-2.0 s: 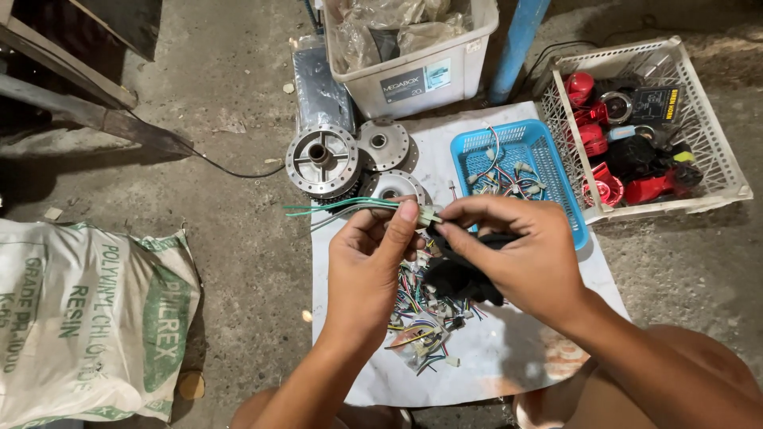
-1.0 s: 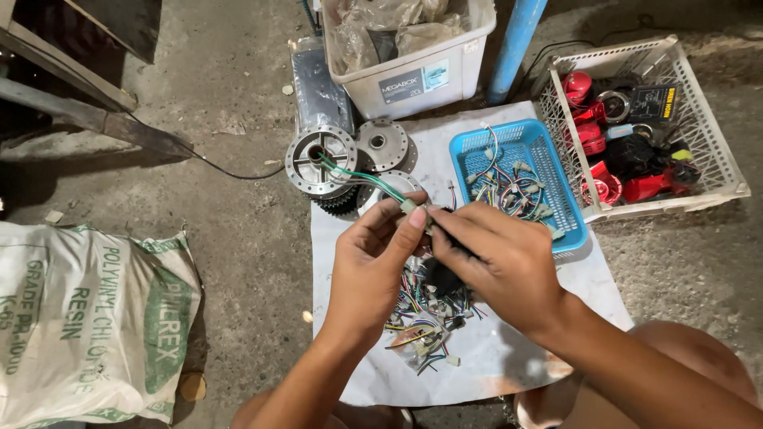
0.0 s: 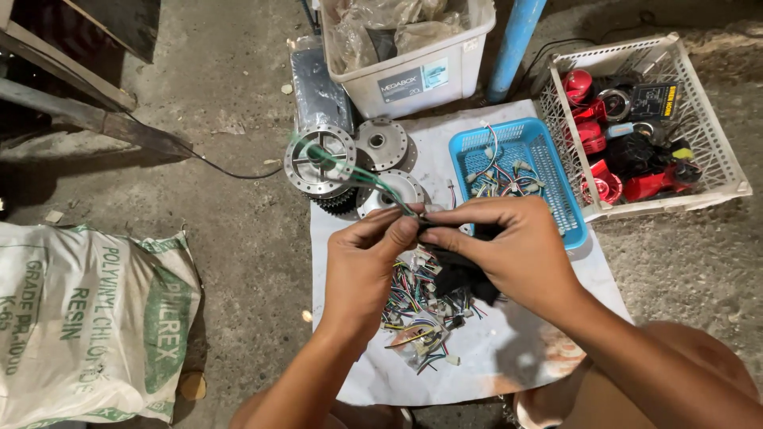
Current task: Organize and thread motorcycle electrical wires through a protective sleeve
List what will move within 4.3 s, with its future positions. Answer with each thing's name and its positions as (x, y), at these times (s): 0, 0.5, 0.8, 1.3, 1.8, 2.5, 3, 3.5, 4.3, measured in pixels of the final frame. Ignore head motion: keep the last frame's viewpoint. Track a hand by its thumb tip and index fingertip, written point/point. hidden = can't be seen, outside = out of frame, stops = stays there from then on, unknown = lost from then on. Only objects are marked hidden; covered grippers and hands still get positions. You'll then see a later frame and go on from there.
white connector with green wires: (374, 182) (385, 187) (411, 178) (434, 181) (431, 171) hidden hidden hidden hidden
black cloth: (465, 269) (457, 273) (461, 265) (466, 263) (475, 268) (528, 262) (488, 273) (450, 301) (443, 299)
left hand: (420, 218)/(417, 210) (421, 223)/(417, 206) (425, 229)/(418, 209) (438, 233)/(431, 210) (436, 216)/(426, 202) (505, 207)/(505, 199) (459, 225)/(463, 221) (412, 258)/(417, 261) (421, 272)/(421, 266)
right hand: (432, 237)/(428, 222) (427, 237)/(426, 222) (439, 223)/(435, 220) (444, 221)/(440, 219) (461, 247)/(449, 243) (522, 226)/(513, 214) (475, 240)/(471, 235) (438, 286)/(443, 281) (440, 286)/(451, 281)

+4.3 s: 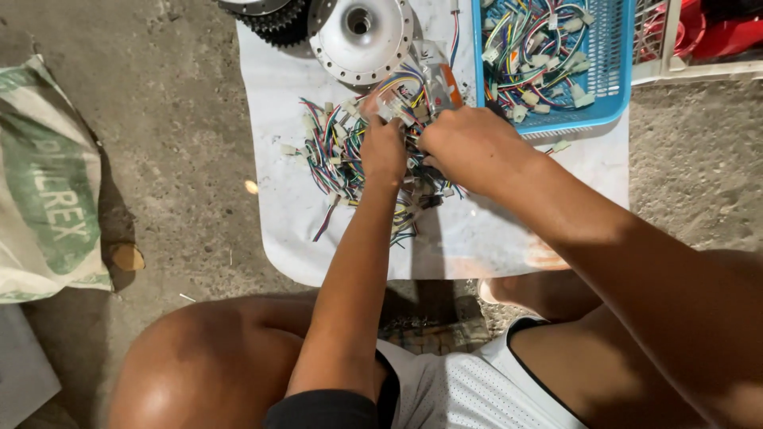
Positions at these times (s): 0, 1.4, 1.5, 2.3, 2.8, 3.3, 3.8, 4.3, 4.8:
white connector with multicolored wires: hidden (627, 205) (593, 211) (518, 153) hidden (519, 200) (557, 252) (571, 244) (319, 68)
black cloth: (432, 181) (748, 288) (729, 288) (609, 298) (585, 269) (627, 239) (612, 238) (601, 221) (542, 239)

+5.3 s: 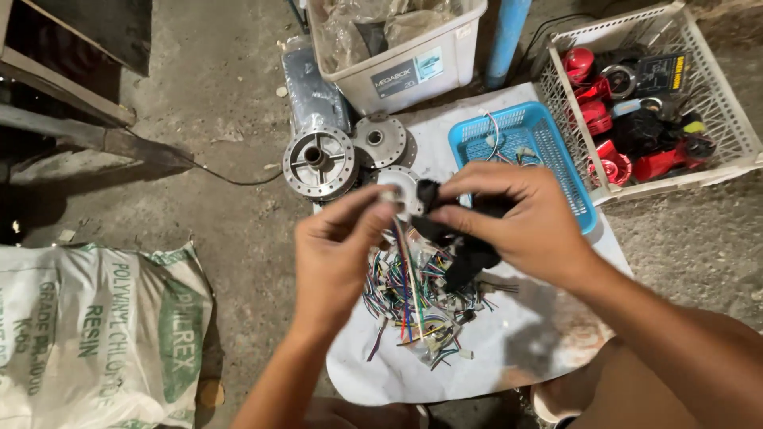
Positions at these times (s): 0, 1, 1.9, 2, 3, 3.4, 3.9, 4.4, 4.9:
white connector with multicolored wires: (404, 253) (402, 232) (403, 243) (403, 243) (399, 243) (398, 236) (393, 244) (382, 242) (375, 242)
black cloth: (465, 238) (460, 251) (463, 263) (463, 260) (458, 260) (452, 263) (450, 259) (446, 258) (457, 246)
left hand: (390, 207)/(391, 190) (409, 232)/(412, 212) (415, 243)/(417, 229) (414, 241)/(416, 227) (411, 244)/(416, 231) (411, 238)/(413, 226) (409, 237)/(409, 216) (407, 235)/(401, 212) (400, 239)/(392, 203)
right hand: (434, 217)/(432, 205) (441, 219)/(438, 193) (436, 239)/(423, 213) (436, 236)/(424, 213) (434, 235)/(440, 235) (433, 226)/(433, 226) (436, 223)/(434, 197) (443, 224)/(425, 209) (452, 215)/(442, 197)

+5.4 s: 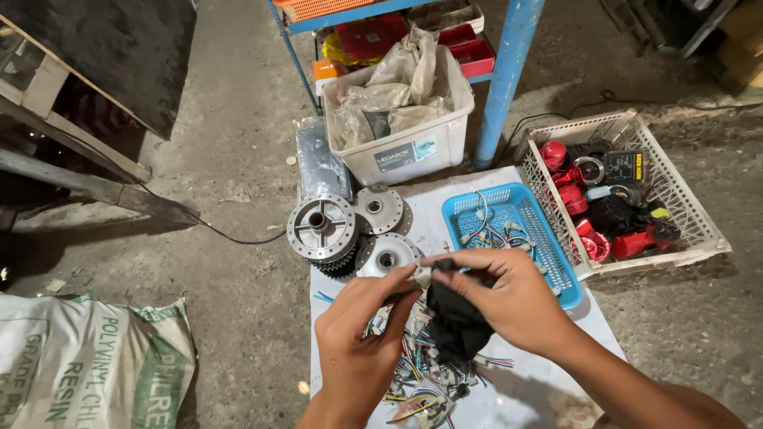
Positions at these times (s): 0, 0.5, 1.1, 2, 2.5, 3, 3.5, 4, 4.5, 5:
black cloth: (457, 316) (453, 319) (463, 316) (453, 340) (453, 336) (453, 334) (456, 329) (459, 332) (443, 325) (454, 324)
left hand: (416, 301)/(411, 269) (415, 300)/(415, 274) (398, 294)/(411, 273) (398, 304)/(418, 279) (397, 302)/(417, 279) (388, 300)/(410, 272) (399, 305)/(416, 281) (406, 303)/(406, 280) (406, 300)/(412, 282) (406, 292)/(411, 285)
right hand: (444, 278)/(425, 267) (438, 288)/(427, 270) (442, 293)/(434, 268) (428, 308)/(422, 289) (427, 306)/(419, 286) (432, 302)/(424, 285) (432, 293)/(424, 280) (428, 302)/(422, 280) (421, 296)/(415, 276) (445, 263)/(433, 261)

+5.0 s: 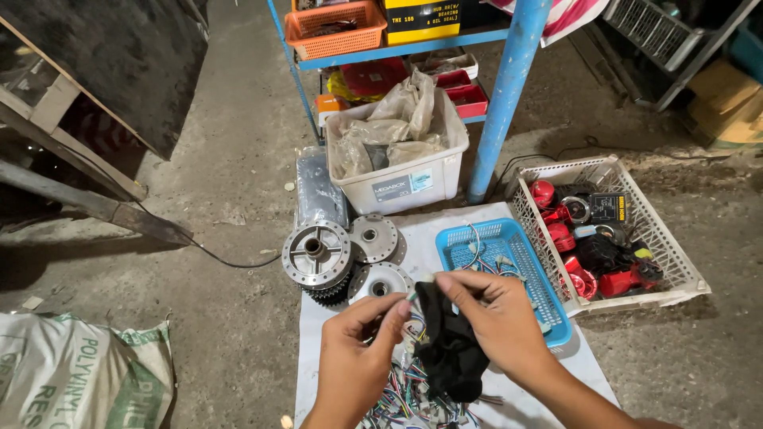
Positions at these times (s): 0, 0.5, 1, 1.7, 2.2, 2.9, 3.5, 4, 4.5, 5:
white connector with multicolored wires: (399, 310) (422, 300) (434, 281) (483, 265) (506, 303) hidden hidden hidden hidden hidden
black cloth: (451, 346) (452, 341) (451, 345) (488, 352) (513, 382) (506, 359) (437, 345) (426, 332) (432, 324) (433, 358)
left hand: (407, 312)/(411, 306) (414, 320)/(422, 311) (420, 321)/(423, 311) (463, 305)/(471, 304) (498, 321)/(503, 323) (519, 319)/(507, 318) (406, 336)/(404, 333) (398, 333)/(396, 320) (400, 305)/(400, 316) (399, 306)/(396, 313)
right hand: (444, 286)/(432, 283) (447, 281)/(435, 274) (441, 284)/(423, 285) (477, 289)/(466, 299) (514, 328)/(501, 326) (515, 302)/(498, 293) (424, 352)/(409, 302) (422, 328)/(423, 324) (443, 291)/(431, 315) (417, 333)/(418, 335)

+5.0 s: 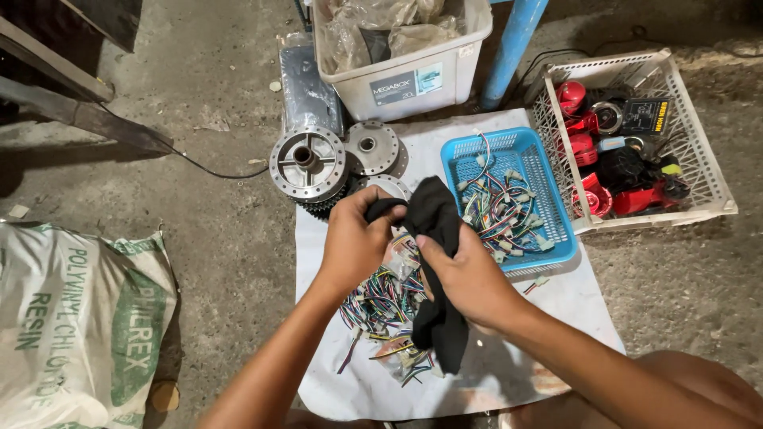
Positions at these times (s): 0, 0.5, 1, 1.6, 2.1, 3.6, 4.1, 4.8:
black cloth: (438, 265) (443, 270) (455, 263) (449, 257) (455, 255) (442, 304) (448, 281) (463, 272)
left hand: (403, 212)/(399, 220) (407, 199)/(402, 207) (416, 229)/(414, 251) (410, 202)/(411, 207) (406, 210)/(409, 204) (395, 201)/(405, 191) (388, 198)/(403, 191) (406, 220)/(423, 215)
right hand: (421, 239)/(423, 242) (430, 238)/(431, 252) (440, 211)/(443, 239) (435, 214)/(443, 244) (436, 206)/(436, 222) (439, 251)/(433, 284) (451, 219)/(442, 252) (436, 208)/(452, 260)

